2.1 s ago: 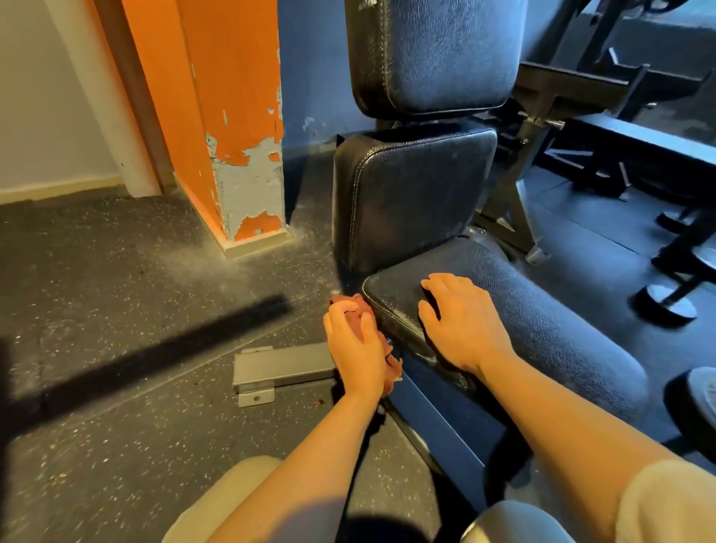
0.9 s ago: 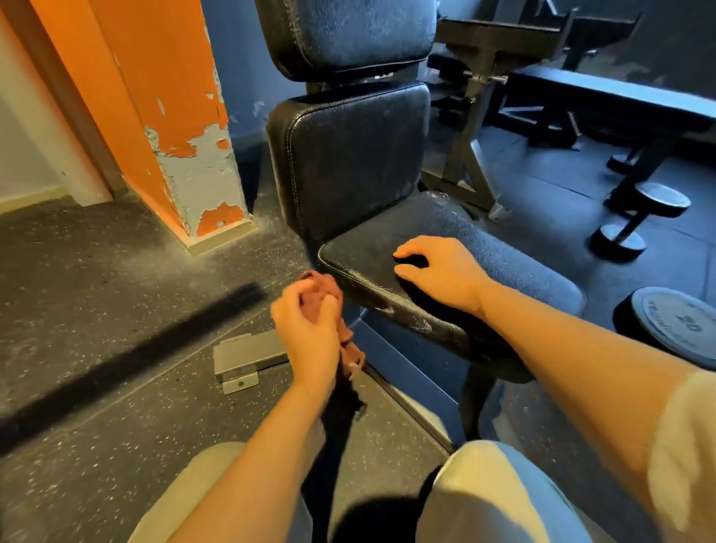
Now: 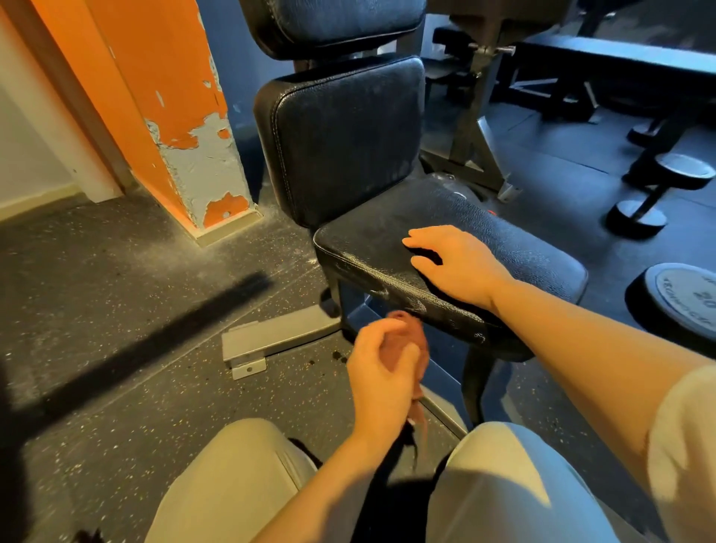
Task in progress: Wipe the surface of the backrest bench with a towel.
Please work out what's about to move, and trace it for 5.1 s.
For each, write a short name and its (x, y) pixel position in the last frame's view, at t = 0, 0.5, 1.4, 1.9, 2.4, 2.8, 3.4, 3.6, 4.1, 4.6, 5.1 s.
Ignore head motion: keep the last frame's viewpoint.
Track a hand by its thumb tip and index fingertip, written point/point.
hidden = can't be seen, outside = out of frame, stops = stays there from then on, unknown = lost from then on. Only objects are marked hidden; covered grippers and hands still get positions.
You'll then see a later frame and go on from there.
reddish-brown towel: (405, 349) (382, 327) (347, 281) (334, 283) (327, 294) (370, 322) (324, 280) (382, 320) (430, 356) (433, 354) (419, 333)
left hand: (407, 346)/(405, 324) (387, 316)/(378, 300) (340, 269)/(333, 264) (326, 263)/(308, 256) (335, 283)/(298, 277) (371, 305)/(356, 306) (326, 267)/(313, 257) (391, 308)/(383, 290) (425, 339)/(422, 318) (436, 338)/(429, 320) (406, 327)/(394, 307)
right hand: (413, 254)/(403, 236) (445, 266)/(431, 244) stops

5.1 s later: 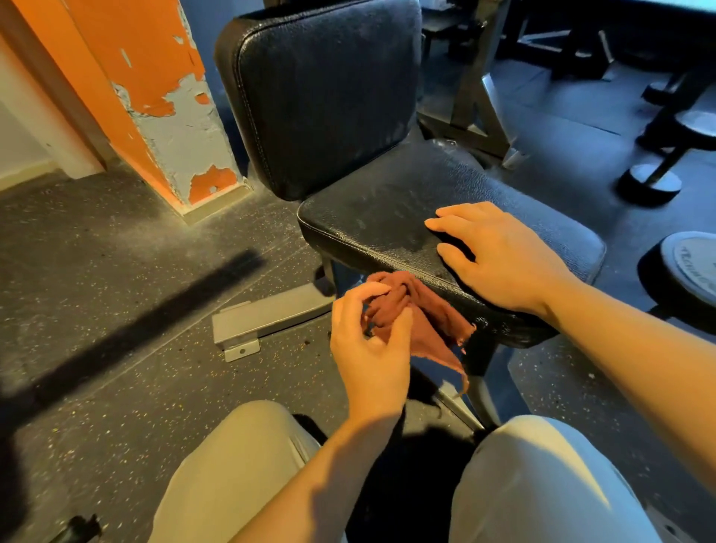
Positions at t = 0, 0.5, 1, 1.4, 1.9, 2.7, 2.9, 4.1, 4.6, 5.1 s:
reddish-brown towel: (414, 317) (428, 335) (441, 324) (444, 323) (487, 333) (418, 315) (417, 311) (436, 314) (455, 347) (457, 324)
left hand: (399, 311)/(386, 289) (420, 339)/(423, 315) (437, 319)/(427, 301) (452, 329)/(446, 308) (474, 324)/(476, 298) (416, 297)/(411, 283) (416, 294)/(408, 281) (446, 311)/(442, 287) (467, 358)/(456, 349) (391, 305)/(405, 243)
right hand: (440, 242)/(426, 216) (440, 242)/(426, 217) (441, 245)/(430, 221) (501, 250)/(494, 224) (502, 253)/(493, 224) (503, 253)/(494, 226) (503, 253)/(493, 224) (522, 288)/(512, 262) (454, 393)/(442, 327) (461, 342)/(449, 332)

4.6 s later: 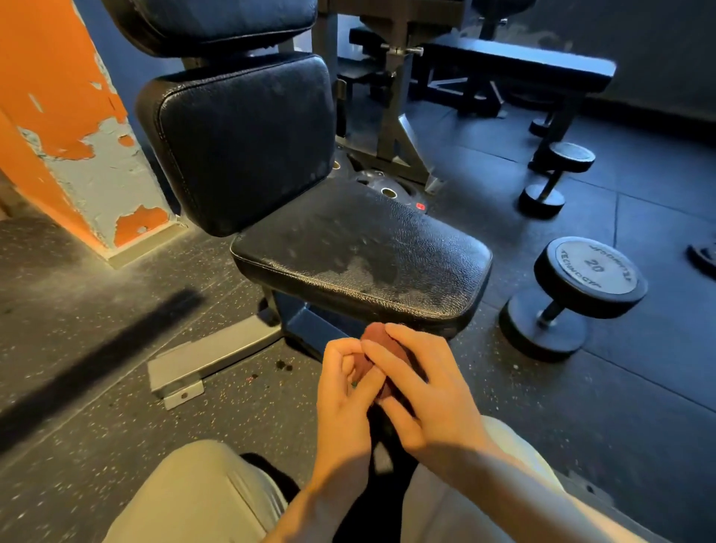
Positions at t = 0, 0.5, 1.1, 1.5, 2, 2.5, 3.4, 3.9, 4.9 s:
reddish-brown towel: (378, 353) (382, 333) (386, 344) (367, 337) (377, 342) (387, 332) (412, 350) (464, 329) (407, 337)
left hand: (387, 360)/(378, 354) (326, 324)/(332, 266) (322, 334)/(337, 269) (320, 331)/(336, 270) (317, 332)/(336, 270) (316, 332)/(337, 270) (357, 342)/(374, 280) (358, 340)/(374, 279) (361, 335)/(374, 279)
right hand: (384, 394)/(364, 336) (386, 349)/(376, 341) (391, 342)/(388, 340) (374, 333)/(369, 332) (382, 330)/(380, 330) (403, 320)/(403, 321) (417, 338)/(415, 336) (440, 333)/(449, 312) (419, 334)/(407, 328)

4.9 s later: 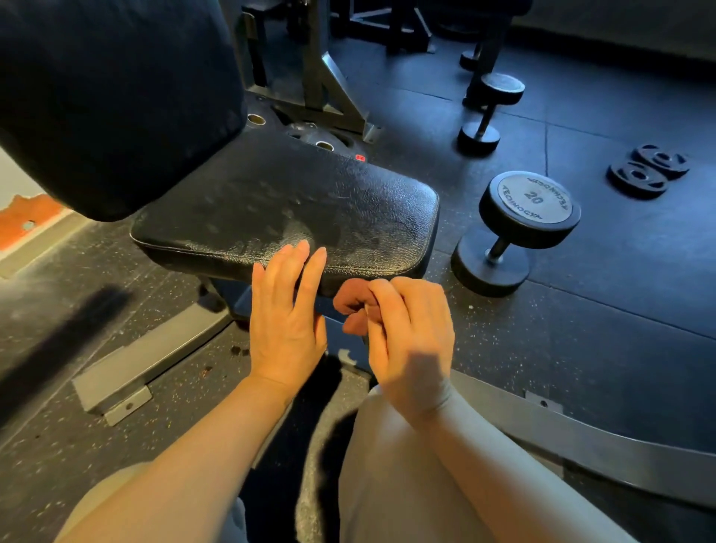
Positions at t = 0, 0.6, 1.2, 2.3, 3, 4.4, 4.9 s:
reddish-brown towel: (358, 305) (319, 263) (316, 201) (247, 148) (232, 234) outside outside
left hand: (311, 308)/(314, 245) (250, 293)/(241, 245) (202, 242)/(158, 206) (197, 241)/(142, 201) (202, 278)/(150, 232) (169, 206)/(98, 116) outside
right hand: (371, 298)/(357, 295) (323, 277)/(324, 248) (313, 191)/(312, 195) (248, 159)/(243, 152) (238, 249)/(207, 230) outside outside

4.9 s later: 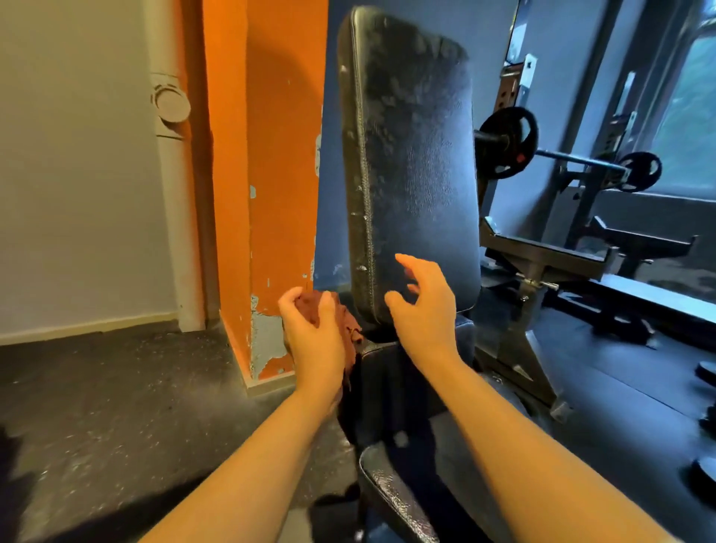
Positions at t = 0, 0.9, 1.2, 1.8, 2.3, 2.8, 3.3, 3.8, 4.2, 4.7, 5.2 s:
reddish-brown towel: (330, 319) (353, 266) (341, 318) (332, 261) (347, 248) (353, 248) (351, 255) (353, 275) (357, 277) (356, 266) (341, 296)
left hand: (327, 294)/(311, 281) (352, 257)/(346, 242) (340, 301)/(335, 291) (337, 255)/(313, 233) (348, 243)/(338, 225) (358, 249)/(355, 229) (354, 257)/(353, 250) (356, 274)/(356, 269) (355, 267)/(358, 248) (358, 275)/(350, 265) (344, 305)/(340, 296)
right hand: (393, 292)/(397, 254) (392, 255)/(380, 214) (393, 256)/(379, 213) (392, 257)/(380, 213) (390, 259)/(381, 214) (384, 258)/(376, 220) (387, 262)/(380, 212) stops

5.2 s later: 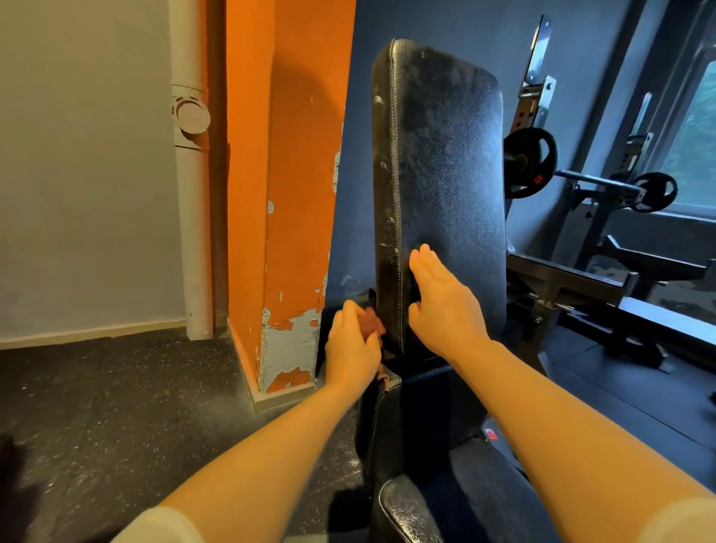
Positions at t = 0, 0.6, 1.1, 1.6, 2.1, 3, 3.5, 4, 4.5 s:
reddish-brown towel: (367, 327) (353, 294) (356, 257) (368, 226) (370, 209) (369, 219) (371, 204) (381, 200) (384, 202)
left hand: (369, 336)/(366, 327) (354, 289)/(343, 283) (365, 253)/(353, 237) (368, 216)/(368, 208) (375, 204)/(373, 202) (376, 213)/(370, 201) (383, 207)/(373, 193) (389, 206)/(388, 194) (394, 218)/(391, 212)
right hand: (415, 299)/(414, 245) (415, 296)/(415, 242) (410, 291)/(410, 262) (418, 229)/(407, 206) (421, 224)/(412, 209) (427, 228)/(415, 194) (426, 228)/(415, 198) stops

